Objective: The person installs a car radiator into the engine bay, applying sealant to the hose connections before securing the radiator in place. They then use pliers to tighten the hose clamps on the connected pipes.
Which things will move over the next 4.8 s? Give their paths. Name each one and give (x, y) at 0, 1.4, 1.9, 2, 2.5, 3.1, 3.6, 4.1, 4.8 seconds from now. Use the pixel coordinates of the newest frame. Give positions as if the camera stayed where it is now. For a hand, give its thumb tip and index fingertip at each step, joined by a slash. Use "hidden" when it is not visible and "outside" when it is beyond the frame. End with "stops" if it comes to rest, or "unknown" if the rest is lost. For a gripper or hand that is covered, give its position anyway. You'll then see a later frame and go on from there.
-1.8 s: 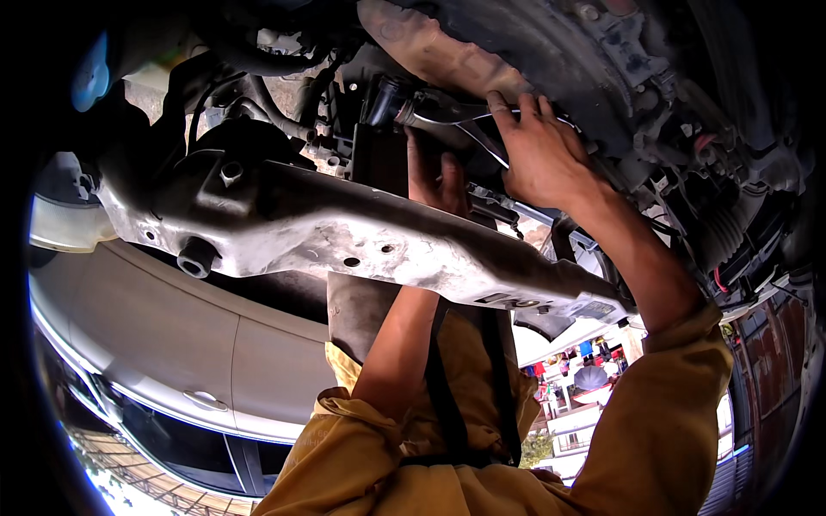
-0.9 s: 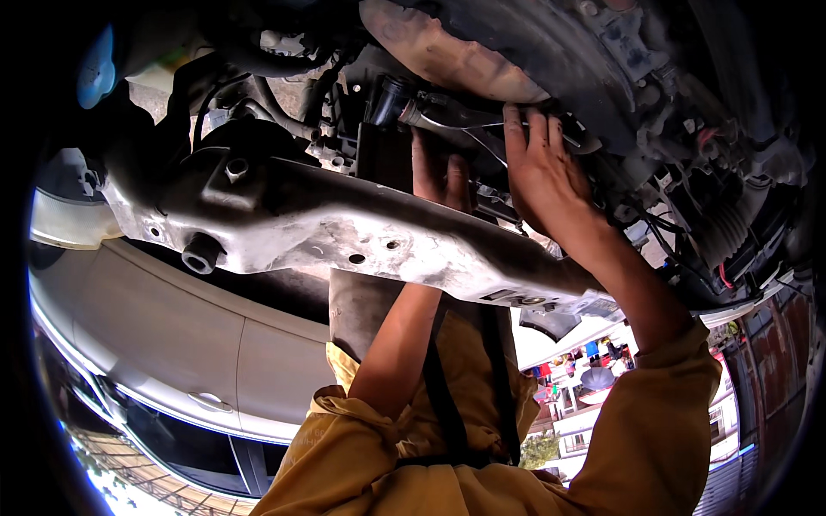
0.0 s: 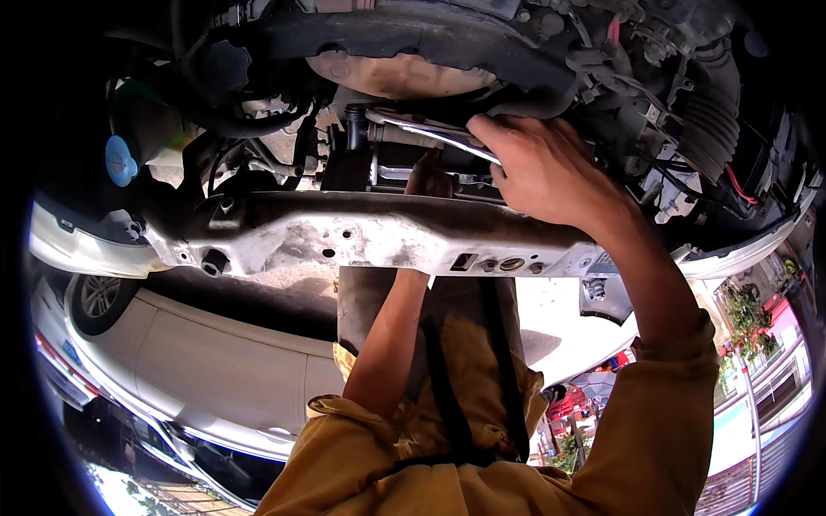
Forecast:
metal pliers: (436, 132) (683, 160) hidden hidden hidden hidden hidden hidden hidden
grey AC condenser: hidden (480, 208) (480, 208) (480, 208) (480, 208) (480, 208) (480, 208) (480, 208) (453, 191)
left hand: (434, 181)/(430, 146) (452, 122)/(435, 122) (452, 139)/(438, 146) (452, 132)/(436, 139) (442, 133)/(423, 126) (393, 270)/(397, 249) (349, 307)/(334, 298) (268, 185)/(256, 156) (277, 128)/(266, 103)
right hand: (506, 158)/(490, 137) (690, 267)/(722, 229) unknown

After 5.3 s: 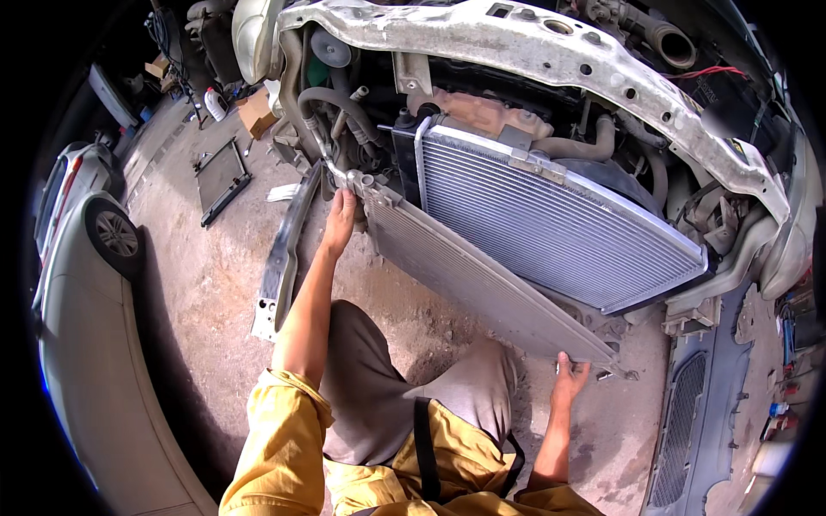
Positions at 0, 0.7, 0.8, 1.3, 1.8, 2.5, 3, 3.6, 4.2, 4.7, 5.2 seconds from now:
grey AC condenser: (471, 284) (479, 260) (477, 253) (477, 245) (480, 259) (487, 267) (488, 272) (497, 277) stops
thin rubber hose: (351, 103) (351, 103) (351, 103) (351, 103) (351, 103) (351, 102) (349, 136) (370, 142) (380, 139) (385, 137) (381, 148)
left hand: (348, 189)/(353, 187) (350, 170)/(364, 179) (350, 169)/(363, 177) (352, 163)/(367, 171) (351, 175)/(362, 177) (347, 119)/(345, 96) (343, 144)/(355, 125) (352, 148)/(371, 125) (380, 146)/(382, 131) (381, 142)/(383, 134) (381, 153)/(380, 141)
right hand: (562, 353)/(578, 346) (620, 346)/(635, 335) (625, 341)/(640, 328) (641, 344)/(657, 332) (608, 363)/(625, 349) (591, 349)/(606, 339) (593, 351)/(607, 341) (599, 378)/(603, 371) outside outside outside

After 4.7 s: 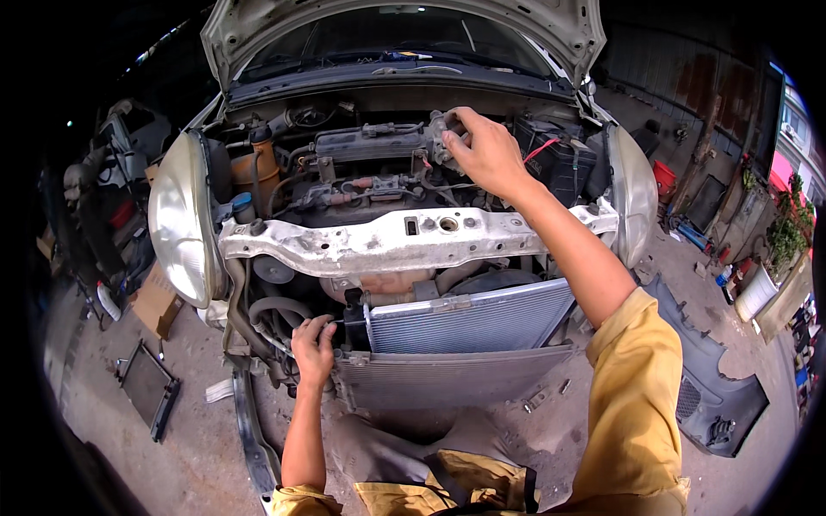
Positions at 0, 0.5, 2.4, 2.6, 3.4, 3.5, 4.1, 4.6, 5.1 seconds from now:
blue sealant tube: (401, 55) (401, 55) (591, 377) (574, 385) (438, 415) (430, 416) (446, 416) (429, 424) (398, 437)
white nozzle cap: (423, 55) (423, 55) hidden hidden (445, 395) (429, 398) hidden hidden (424, 422)
right hand: (448, 135)/(453, 124) (443, 83)/(451, 76) (585, 393)/(597, 371) (568, 398)/(577, 379) (436, 462)/(427, 448) (430, 451)/(427, 437) (458, 397)/(469, 404) (442, 399)/(452, 408) (410, 436)/(413, 425)

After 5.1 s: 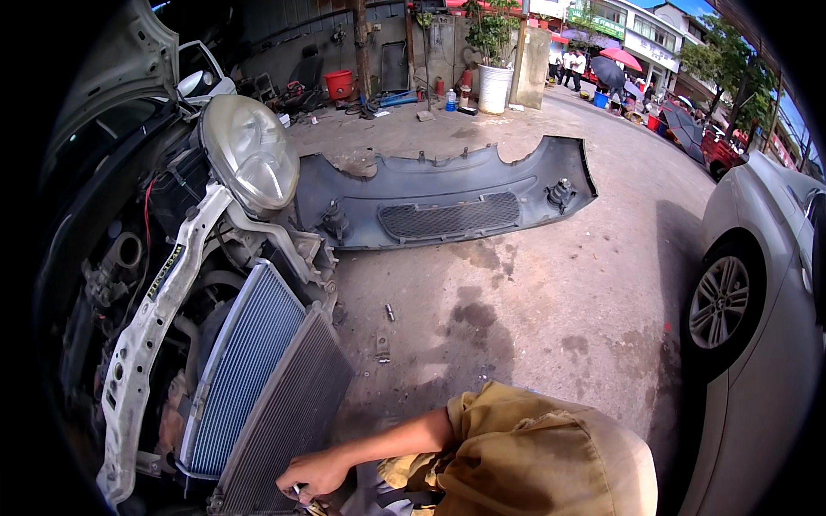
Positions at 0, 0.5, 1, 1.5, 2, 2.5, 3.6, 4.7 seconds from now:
blue sealant tube: (314, 508) (313, 499) (306, 504) outside outside (183, 508) (181, 500) (183, 514)
white nozzle cap: (297, 490) (291, 483) (285, 476) (271, 477) (314, 484) (314, 484) (296, 464) (272, 464)
left hand: (304, 515)/(316, 502) (306, 506)/(310, 492) (298, 513)/(305, 498) outside outside (185, 501)/(187, 509) (188, 507)/(178, 502) (189, 513)/(180, 508)
right hand: (307, 506)/(299, 497) (297, 492)/(296, 485) (293, 492)/(285, 486) (276, 495)/(271, 488) (315, 496)/(312, 491) (317, 496)/(313, 492) (295, 473)/(293, 469) (269, 468)/(268, 464)

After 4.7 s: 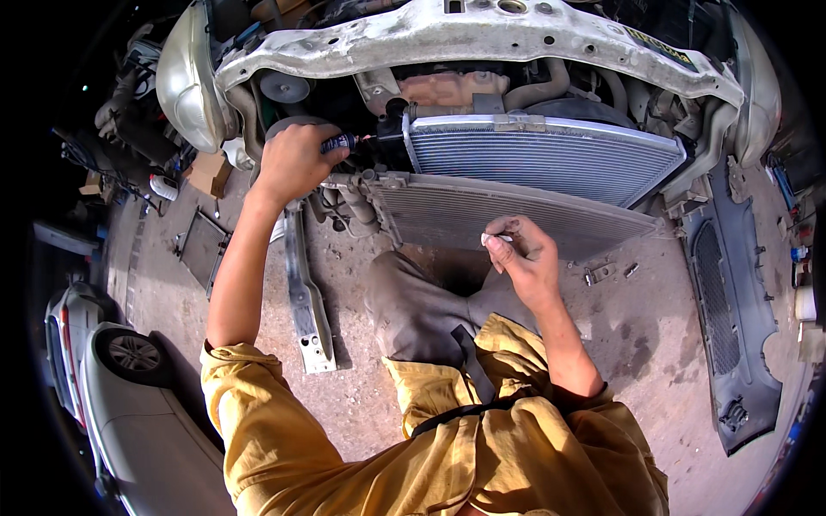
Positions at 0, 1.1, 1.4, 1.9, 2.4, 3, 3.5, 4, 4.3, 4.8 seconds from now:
blue sealant tube: (336, 143) (342, 187) (382, 208) (397, 217) (402, 217) (414, 161) (389, 92) (415, 73) outside outside
white nozzle cap: (493, 239) (486, 218) (460, 190) (457, 188) (460, 197) (453, 150) (455, 72) (486, 61) outside hidden
left hand: (344, 150)/(339, 136) (366, 194)/(358, 166) (397, 222)/(392, 188) (422, 236)/(412, 187) (426, 237)/(423, 186) (417, 187)/(415, 123) (418, 114)/(412, 47) (436, 98)/(434, 31) outside outside
right hand: (489, 239)/(488, 231) (481, 225)/(481, 212) (452, 204)/(454, 182) (443, 204)/(445, 179) (467, 208)/(462, 189) (449, 139)/(481, 173) (459, 45)/(489, 90) (482, 60)/(494, 64) outside outside

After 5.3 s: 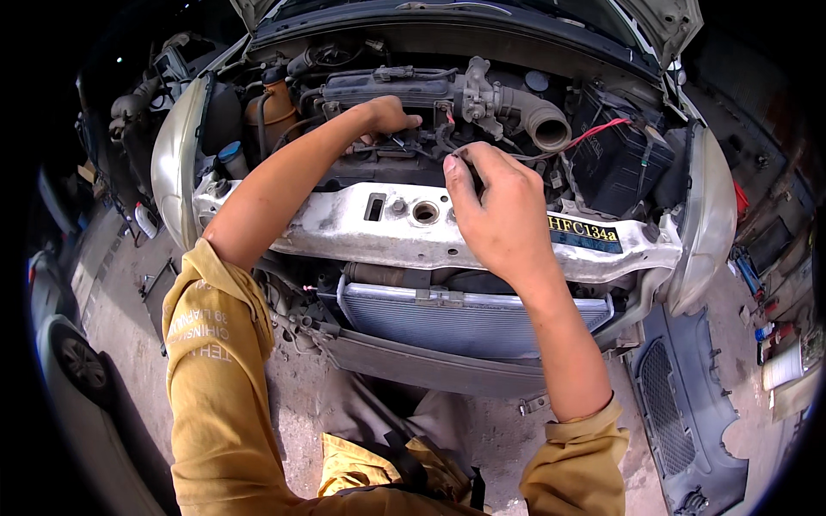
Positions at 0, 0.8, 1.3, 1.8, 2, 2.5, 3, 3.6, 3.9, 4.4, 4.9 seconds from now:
left hand: (421, 122)/(392, 127) (290, 386)/(288, 378) (304, 447)/(304, 443) (315, 448)/(316, 445) (317, 448)/(318, 446) (318, 449)/(320, 447) (321, 449)/(324, 448) (321, 451)/(324, 449) (323, 451)/(326, 449) (327, 451)/(331, 450) (336, 454)/(339, 454)
right hand: (450, 163)/(462, 169) (338, 314)/(309, 291) (326, 299)/(306, 280) (317, 277)/(310, 257) (316, 293)/(299, 276) (335, 305)/(312, 291) (329, 300)/(308, 285) (311, 263)/(320, 247) (313, 249)/(327, 239) (315, 289)/(315, 282) (337, 283)/(343, 270)

